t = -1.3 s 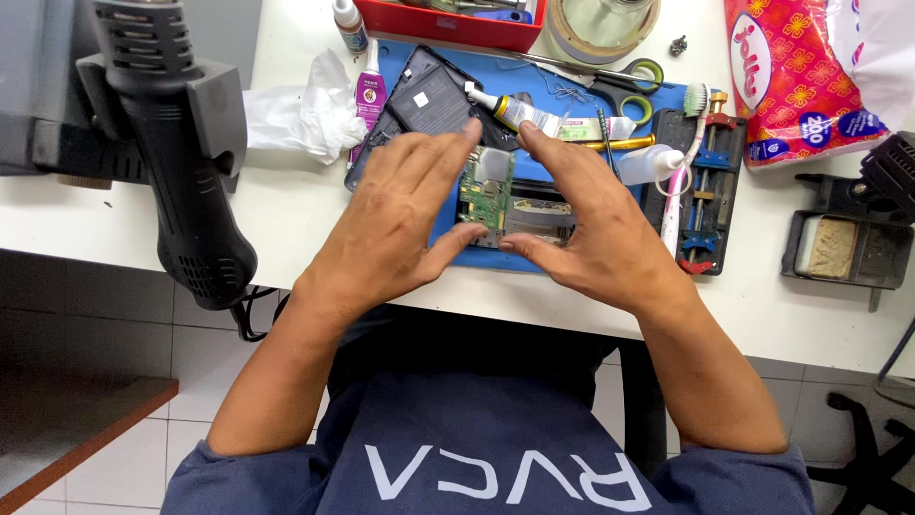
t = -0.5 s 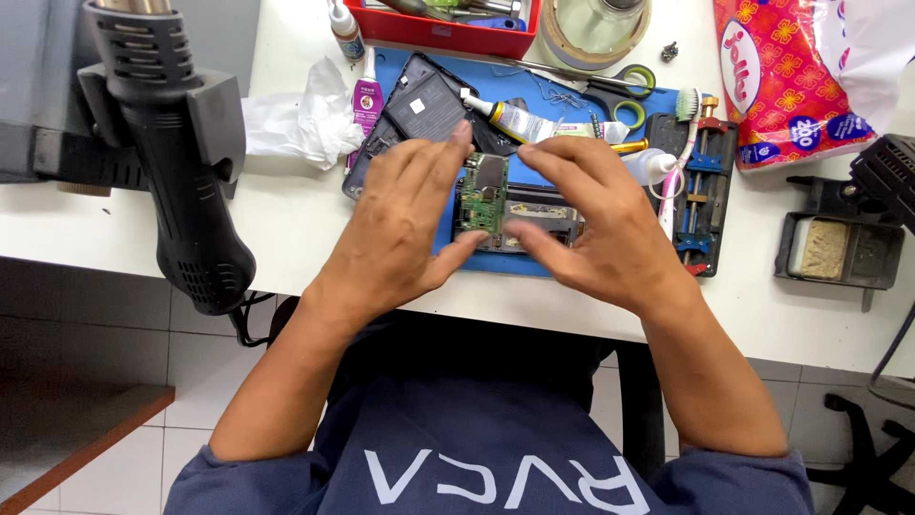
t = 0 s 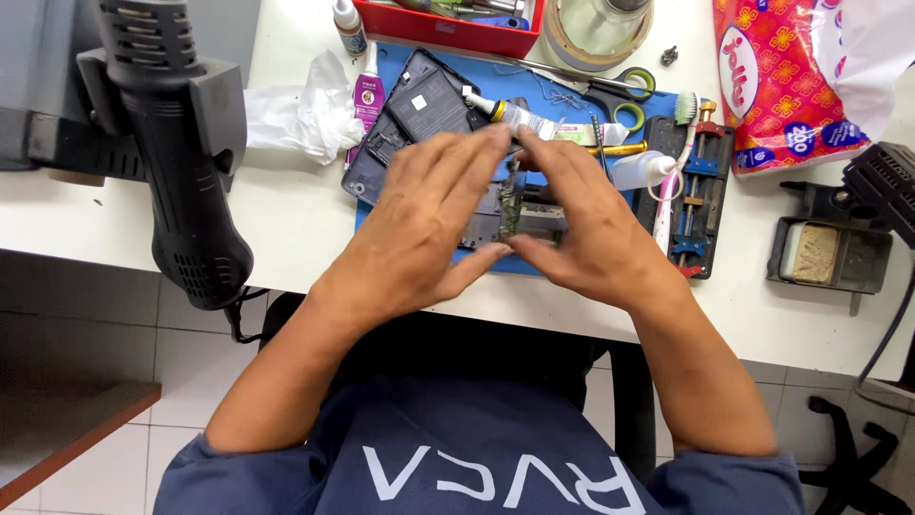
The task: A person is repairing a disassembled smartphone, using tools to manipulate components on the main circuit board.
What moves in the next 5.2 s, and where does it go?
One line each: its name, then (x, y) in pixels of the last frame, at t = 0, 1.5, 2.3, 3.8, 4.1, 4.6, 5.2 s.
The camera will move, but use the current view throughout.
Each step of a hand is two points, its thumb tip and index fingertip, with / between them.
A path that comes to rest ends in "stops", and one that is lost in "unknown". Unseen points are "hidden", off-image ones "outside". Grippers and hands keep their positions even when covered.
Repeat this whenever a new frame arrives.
green circuit board: (510, 197) (533, 216) (527, 217) (522, 219) (525, 216) stops
left hand: (505, 241)/(503, 134) (494, 229)/(504, 202) (478, 232)/(503, 200) stops
right hand: (510, 237)/(516, 140) (515, 257)/(543, 176) (508, 254)/(538, 177) (508, 257)/(526, 179) (507, 253)/(526, 175) (510, 253)/(537, 173) (512, 255)/(541, 175)

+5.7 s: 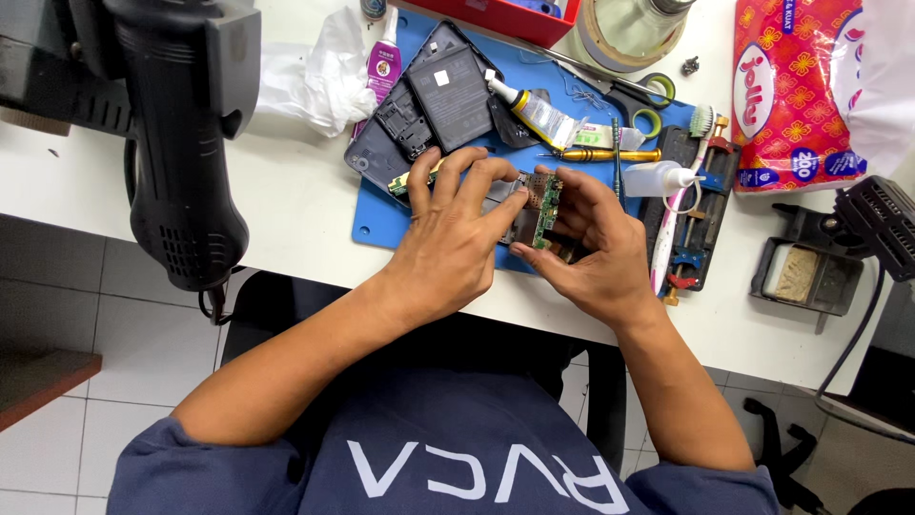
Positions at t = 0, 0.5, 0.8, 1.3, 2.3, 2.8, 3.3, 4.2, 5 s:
green circuit board: (540, 210) (541, 208) (539, 210) (542, 208) (510, 201) (508, 205) (506, 205) (500, 205) (497, 203)
opened smartphone frame: (555, 242) (555, 242) (555, 242) (555, 242) (565, 223) (558, 227) (553, 223) (553, 222) (545, 223)
left hand: (487, 227)/(522, 198) (491, 225)/(518, 193) (489, 223)/(520, 192) (488, 224)/(522, 186) (482, 239)/(508, 145) (484, 191)/(485, 189) (471, 207)/(471, 199) (486, 261)/(487, 251) (456, 183)/(461, 189)
right hand: (519, 254)/(561, 173) (516, 248)/(562, 167) (514, 249)/(558, 170) (514, 247)/(559, 166) (500, 231)/(524, 166) (504, 236)/(515, 182) (504, 236)/(516, 175) (499, 233)/(508, 190) (501, 234)/(502, 204)

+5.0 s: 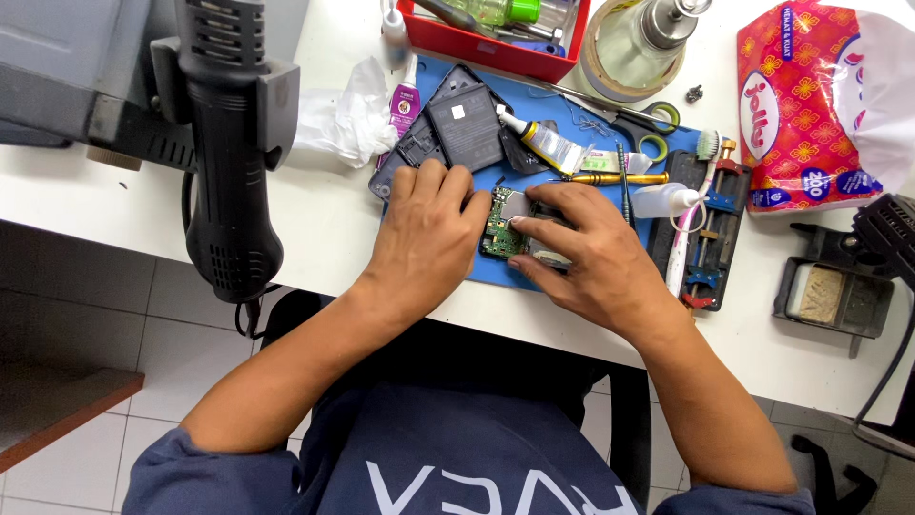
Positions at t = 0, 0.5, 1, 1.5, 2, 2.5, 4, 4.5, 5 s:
left hand: (467, 205)/(472, 210) (475, 209)/(476, 213) (487, 204)/(483, 207) (479, 211)/(478, 211) (482, 223)/(483, 225) (480, 226)/(485, 224) (469, 236)/(478, 221) (471, 252)/(494, 228) (473, 253)/(498, 230)
right hand: (511, 252)/(510, 223) (509, 256)/(507, 215) (509, 255)/(509, 220) (511, 255)/(506, 223) (510, 255)/(505, 221) (512, 252)/(509, 221) (495, 277)/(501, 220) (498, 269)/(508, 223) (507, 280)/(520, 228)

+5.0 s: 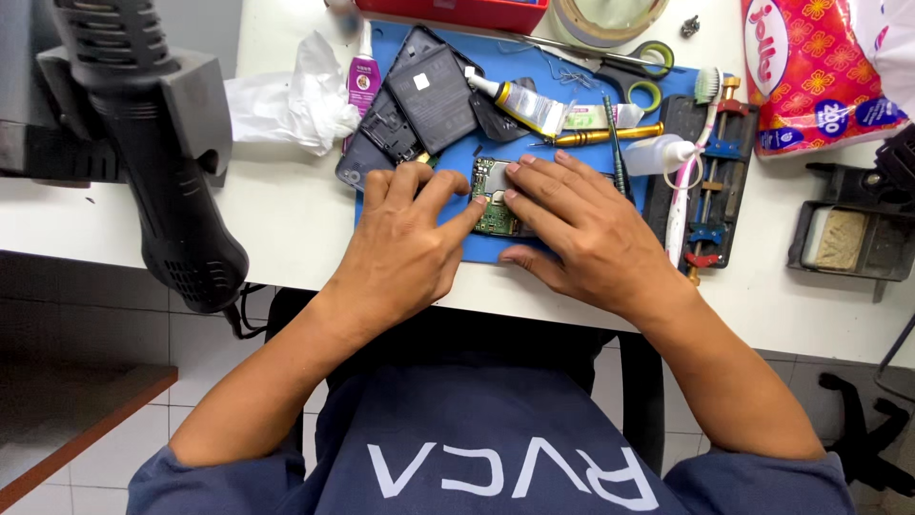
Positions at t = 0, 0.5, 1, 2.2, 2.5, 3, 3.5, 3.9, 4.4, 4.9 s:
green circuit board: (495, 197) (495, 196) (497, 194) (518, 190) (523, 190) (499, 190) (515, 209) (515, 209) (489, 194) (499, 195)
opened smartphone frame: (528, 202) (526, 202) (528, 201) (551, 198) (555, 200) (540, 197) (557, 211) (557, 211) (539, 200) (550, 193)
green metal tweezers: (616, 147) (616, 147) (616, 147) (602, 116) (600, 110) (618, 126) (656, 160) (621, 188) (558, 298) (547, 244)
left hand: (458, 230)/(482, 203) (454, 229)/(473, 207) (468, 185)/(466, 176) (508, 179)/(489, 178) (511, 176)/(498, 174) (466, 177)/(468, 170) (543, 220)/(551, 169) (522, 188)/(522, 185) (474, 235)/(476, 172) (478, 239)/(483, 167)
right hand: (496, 256)/(505, 199) (496, 254)/(508, 211) (505, 228)/(507, 201) (591, 141)/(605, 118) (597, 162)/(608, 132) (620, 154)/(632, 150) (667, 140)/(677, 154) (540, 182)/(549, 149) (501, 248)/(523, 243) (502, 208)/(520, 205)

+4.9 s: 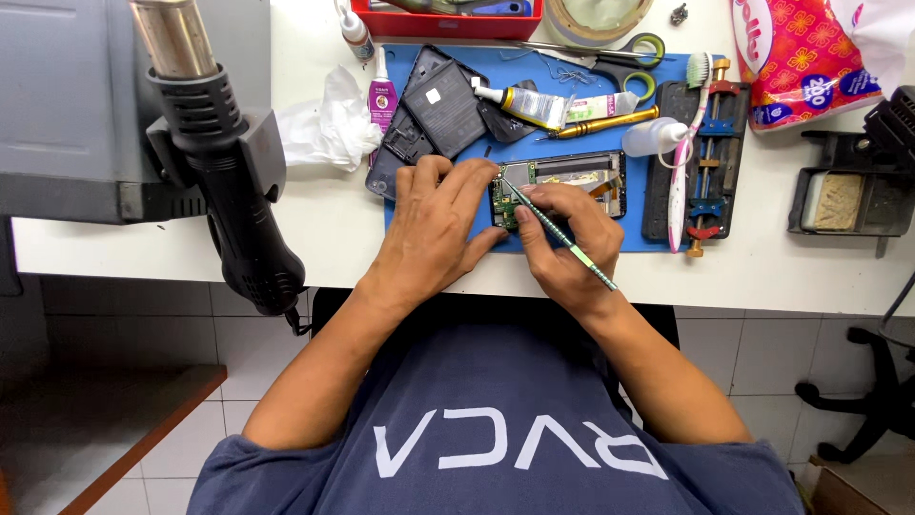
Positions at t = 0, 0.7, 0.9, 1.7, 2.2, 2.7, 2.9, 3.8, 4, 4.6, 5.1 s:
left hand: (497, 232)/(497, 169) (503, 225)/(493, 189) stops

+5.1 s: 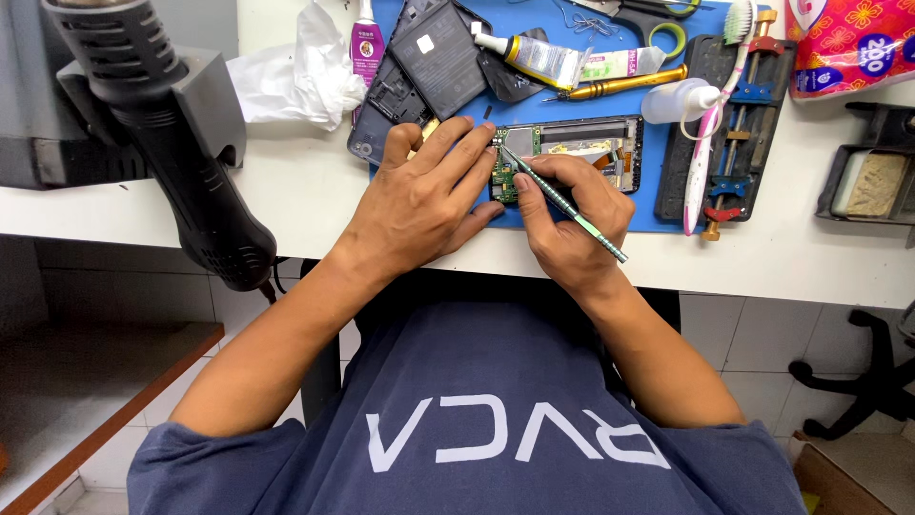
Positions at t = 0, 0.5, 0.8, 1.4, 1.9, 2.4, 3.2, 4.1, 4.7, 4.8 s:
green circuit board: (513, 163) (513, 164) (513, 165) (513, 164) (512, 163) (514, 166) (538, 104) (557, 116) (549, 122) (548, 123)
opened smartphone frame: (566, 154) (565, 155) (565, 156) (565, 156) (563, 157) (556, 167) (513, 149) (521, 152) (515, 155) (514, 156)
green metal tweezers: (565, 205) (564, 204) (564, 205) (563, 207) (577, 214) (612, 196) (622, 185) (697, 210) (658, 201) (657, 203)
left hand: (500, 194)/(491, 152) (500, 196)/(490, 154) (501, 197)/(490, 156) (502, 202)/(492, 156) (505, 208)/(503, 128) (513, 206)/(488, 78) (558, 159)/(494, 51) (541, 185)/(546, 64) (535, 190)/(537, 58) (534, 190)/(535, 59)
right hand: (520, 171)/(536, 167) (518, 171)/(535, 168) (518, 172)/(533, 169) (518, 175)/(532, 173) (533, 187)/(551, 183) (577, 166)/(567, 131) (553, 146)/(595, 118) (670, 160)/(672, 131) (606, 172)/(626, 147) (602, 175)/(628, 149)

